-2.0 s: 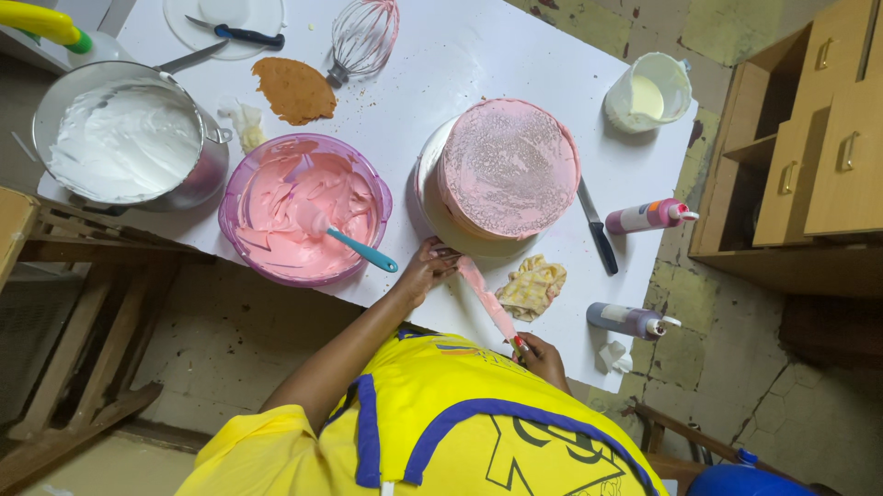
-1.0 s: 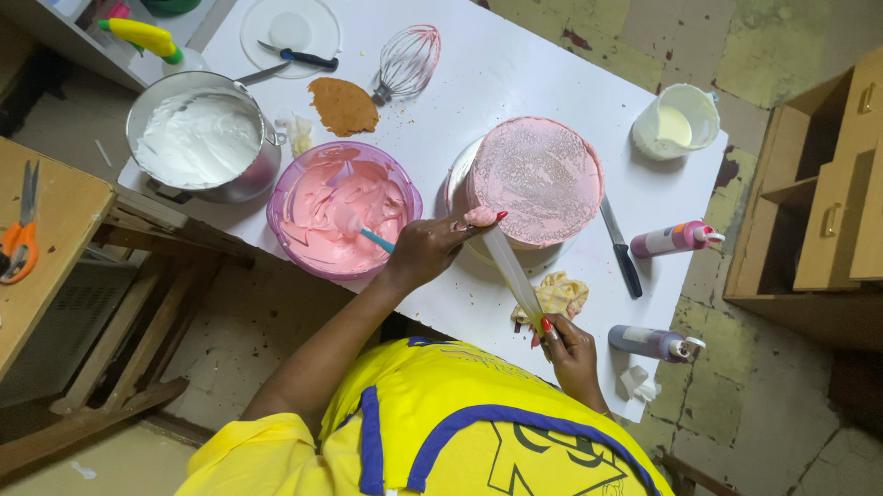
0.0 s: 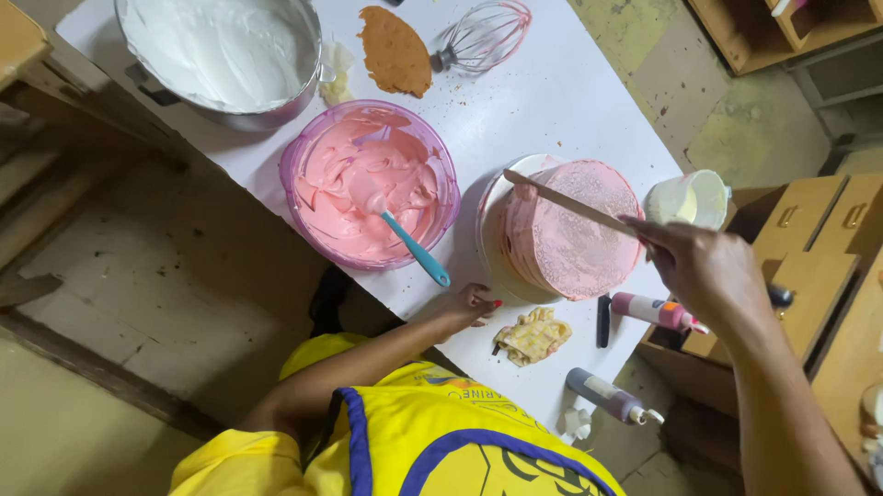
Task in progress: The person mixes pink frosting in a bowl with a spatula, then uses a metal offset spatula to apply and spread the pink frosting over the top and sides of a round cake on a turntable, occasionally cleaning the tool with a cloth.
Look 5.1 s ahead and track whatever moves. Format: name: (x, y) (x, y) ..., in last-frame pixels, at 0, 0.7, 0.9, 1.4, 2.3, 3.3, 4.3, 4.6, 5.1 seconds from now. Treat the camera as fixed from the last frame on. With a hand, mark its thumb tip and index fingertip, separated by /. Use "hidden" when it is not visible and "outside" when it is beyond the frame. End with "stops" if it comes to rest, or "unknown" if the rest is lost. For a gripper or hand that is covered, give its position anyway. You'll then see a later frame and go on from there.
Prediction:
metal offset spatula with black handle: (637, 231) (618, 144) (633, 150) (590, 174) (588, 192) (632, 315) (609, 289) (654, 288) (615, 296)
left hand: (497, 302)/(491, 291) (495, 273)/(486, 278) (505, 292)/(503, 289) (497, 278)/(479, 267) (492, 278)/(493, 268) (470, 269)/(465, 243) (498, 262)/(471, 212) (497, 266)/(473, 216) (502, 274)/(476, 229)
right hand: (645, 243)/(624, 222) (597, 144)/(623, 156) (636, 144)/(616, 156) (572, 179)/(549, 172) (567, 197)/(586, 214) (636, 311)/(643, 325) (602, 332)/(610, 304) (629, 333)/(646, 307) (607, 342)/(617, 314)

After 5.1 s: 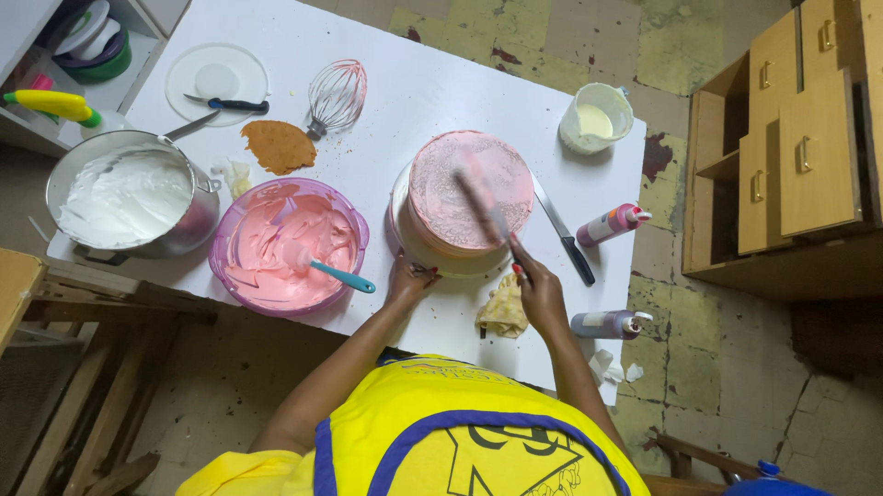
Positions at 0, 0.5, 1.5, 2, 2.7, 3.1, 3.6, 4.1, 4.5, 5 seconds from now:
metal offset spatula with black handle: (504, 231) (502, 235) (495, 225) (486, 230) (517, 244) (565, 269) (437, 177) (397, 154) (403, 185) (447, 223)
left hand: (435, 267)/(401, 243) (417, 253)/(395, 241) (428, 269)/(412, 257) (419, 264)/(407, 250) (425, 269)/(413, 253) (422, 270)/(412, 254) (441, 263)/(439, 264) (437, 265)/(429, 260) (406, 246)/(403, 248) (404, 259)/(418, 264)
right hand: (519, 272)/(516, 245) (509, 268)/(506, 238) (509, 268)/(507, 243) (508, 269)/(502, 243) (521, 281)/(529, 257) (556, 313)/(567, 298) (442, 181)/(427, 182) (407, 163)/(413, 167) (410, 195)/(416, 195) (450, 238)/(455, 240)

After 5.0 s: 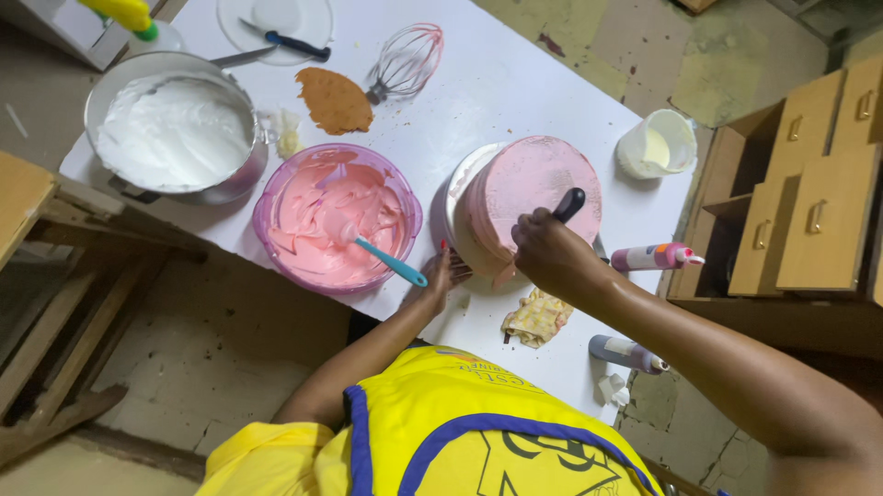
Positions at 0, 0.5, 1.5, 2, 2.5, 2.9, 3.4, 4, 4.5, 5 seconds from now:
metal offset spatula with black handle: (538, 234) (618, 186) (606, 242) (583, 241) (593, 242) (583, 244) (571, 260) (627, 336) (682, 384) (658, 369)
round pink cake with white turntable: (531, 204) (527, 201) (535, 188) (536, 198) (541, 195) (540, 194) (539, 193) (545, 190) stops
left hand: (449, 246)/(457, 253) (470, 261)/(463, 249) (463, 245)/(448, 220) (487, 281)/(475, 258) (464, 263)/(459, 246) (463, 264)/(461, 247) (468, 265)/(464, 245) (545, 345)/(563, 328) (641, 410)/(642, 399) (604, 385)/(606, 367)
right hand: (539, 250)/(542, 253) (623, 247)/(632, 208) (598, 287)/(606, 256) (583, 291)/(587, 259) (587, 288)/(597, 260) (579, 294)/(585, 266) (582, 311)/(593, 276) (590, 374)/(606, 370) (659, 400)/(663, 395) (647, 389)/(648, 381)

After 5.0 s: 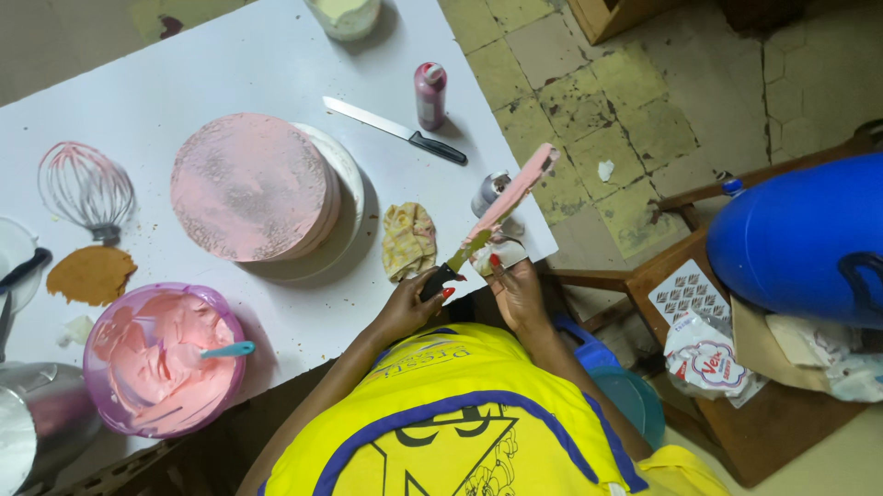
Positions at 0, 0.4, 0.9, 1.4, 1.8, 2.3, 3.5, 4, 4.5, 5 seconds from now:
metal offset spatula with black handle: (486, 227) (461, 228) (441, 267) (359, 287) (344, 281) (339, 289) (379, 286) (381, 219) stops
stained yellow cloth: (408, 241) (408, 241) (408, 241) (408, 241) (410, 242) (436, 226) (446, 249) (453, 238) (421, 258) (419, 237)
crumpled white tissue: (499, 255) (457, 254) (524, 200) (525, 234) (514, 233) stops
left hand: (449, 294)/(447, 271) (421, 297)/(422, 269) (376, 340)/(385, 312) (332, 366)/(334, 337) (321, 363)/(322, 340) (315, 374)/(318, 350) (353, 347)/(361, 337) (359, 280)/(352, 262) (268, 275)/(274, 276) (298, 269)/(304, 274)
right hand: (488, 257)/(493, 242) (423, 262)/(417, 233) (492, 212)/(505, 176) (526, 242)/(547, 211) (408, 265)/(408, 226) (430, 225)/(441, 224) (459, 234)/(466, 239) (451, 245)/(454, 243) (374, 231)/(387, 241) (377, 233)/(373, 226)

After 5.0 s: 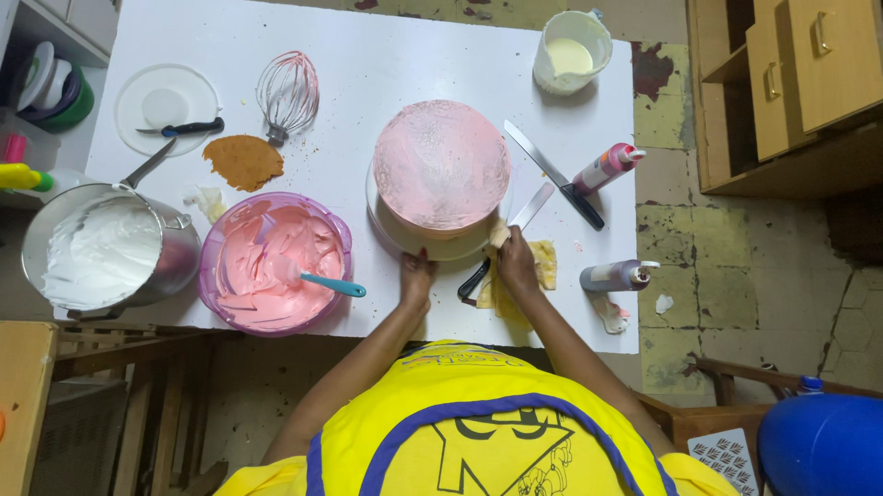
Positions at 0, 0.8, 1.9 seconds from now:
stained yellow cloth: (519, 273) (509, 277) (501, 288)
left hand: (421, 244)/(422, 251) (449, 288)/(436, 259) (407, 253)/(403, 251)
right hand: (502, 250)/(501, 243) (480, 279)/(476, 269) (505, 272)/(507, 261)

